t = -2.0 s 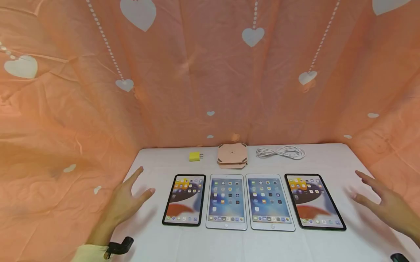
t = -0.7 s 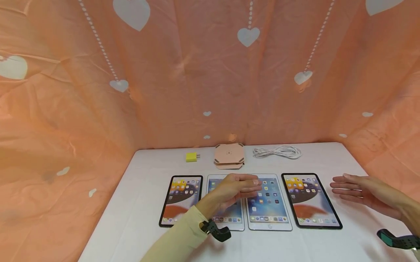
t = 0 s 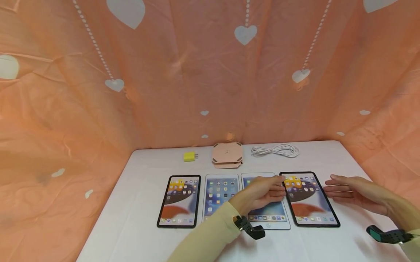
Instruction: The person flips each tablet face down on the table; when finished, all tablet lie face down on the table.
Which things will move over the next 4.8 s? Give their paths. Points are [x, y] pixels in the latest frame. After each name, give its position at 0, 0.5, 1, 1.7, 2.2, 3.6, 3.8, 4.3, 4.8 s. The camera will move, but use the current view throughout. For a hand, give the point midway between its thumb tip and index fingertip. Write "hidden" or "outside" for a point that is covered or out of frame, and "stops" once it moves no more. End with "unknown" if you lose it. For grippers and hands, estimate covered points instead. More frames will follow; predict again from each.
gray tablet with black bezel: [309, 199] [309, 199] [319, 199] [335, 193] [325, 191] [310, 195] [312, 196] stops
left hand: [282, 181] [284, 182] [291, 183] [301, 174] [307, 159] [286, 169] [285, 172] [287, 176] [252, 175]
right hand: [328, 181] [325, 180] [330, 179] [347, 166] [326, 162] [317, 179] [319, 179] [324, 178] [311, 172]

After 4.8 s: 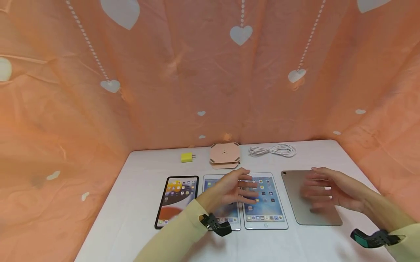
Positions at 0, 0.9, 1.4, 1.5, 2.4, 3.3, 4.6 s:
gold tablet with white bezel: [263, 200] [263, 200] [270, 198] [275, 198] [276, 194] [254, 194] [266, 200]
left hand: [250, 176] [239, 181] [249, 182] [253, 183] [265, 157] [242, 159] [244, 176]
right hand: [308, 172] [281, 177] [286, 176] [289, 175] [284, 164] [258, 164] [279, 177]

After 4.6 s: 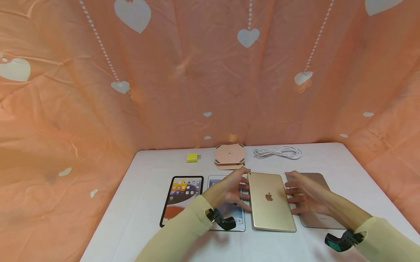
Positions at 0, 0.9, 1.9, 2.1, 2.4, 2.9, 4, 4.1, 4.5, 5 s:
gold tablet with white bezel: [225, 202] [225, 202] [225, 202] [225, 202] [225, 202] [229, 201] [233, 198] [231, 198] [218, 198] [213, 200]
left hand: [249, 177] [222, 176] [199, 182] [201, 182] [204, 183] [218, 184] [233, 165] [229, 164] [210, 164] [198, 173]
right hand: [284, 178] [274, 175] [245, 183] [243, 183] [242, 184] [244, 182] [237, 173] [232, 172] [220, 172] [232, 185]

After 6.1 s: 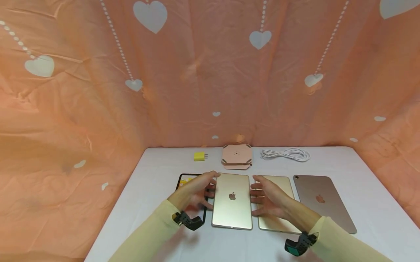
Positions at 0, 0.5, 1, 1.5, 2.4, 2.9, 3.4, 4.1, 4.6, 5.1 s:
gray tablet with black bezel: [190, 199] [190, 199] [190, 199] [190, 199] [190, 198] [200, 196] [203, 194] [194, 193] [188, 195] [188, 199]
left hand: [216, 180] [214, 182] [186, 180] [167, 182] [177, 183] [188, 183] [204, 166] [190, 164] [176, 172] [173, 184]
right hand: [249, 182] [248, 181] [233, 178] [213, 178] [205, 182] [211, 176] [211, 169] [198, 170] [206, 181] [206, 182]

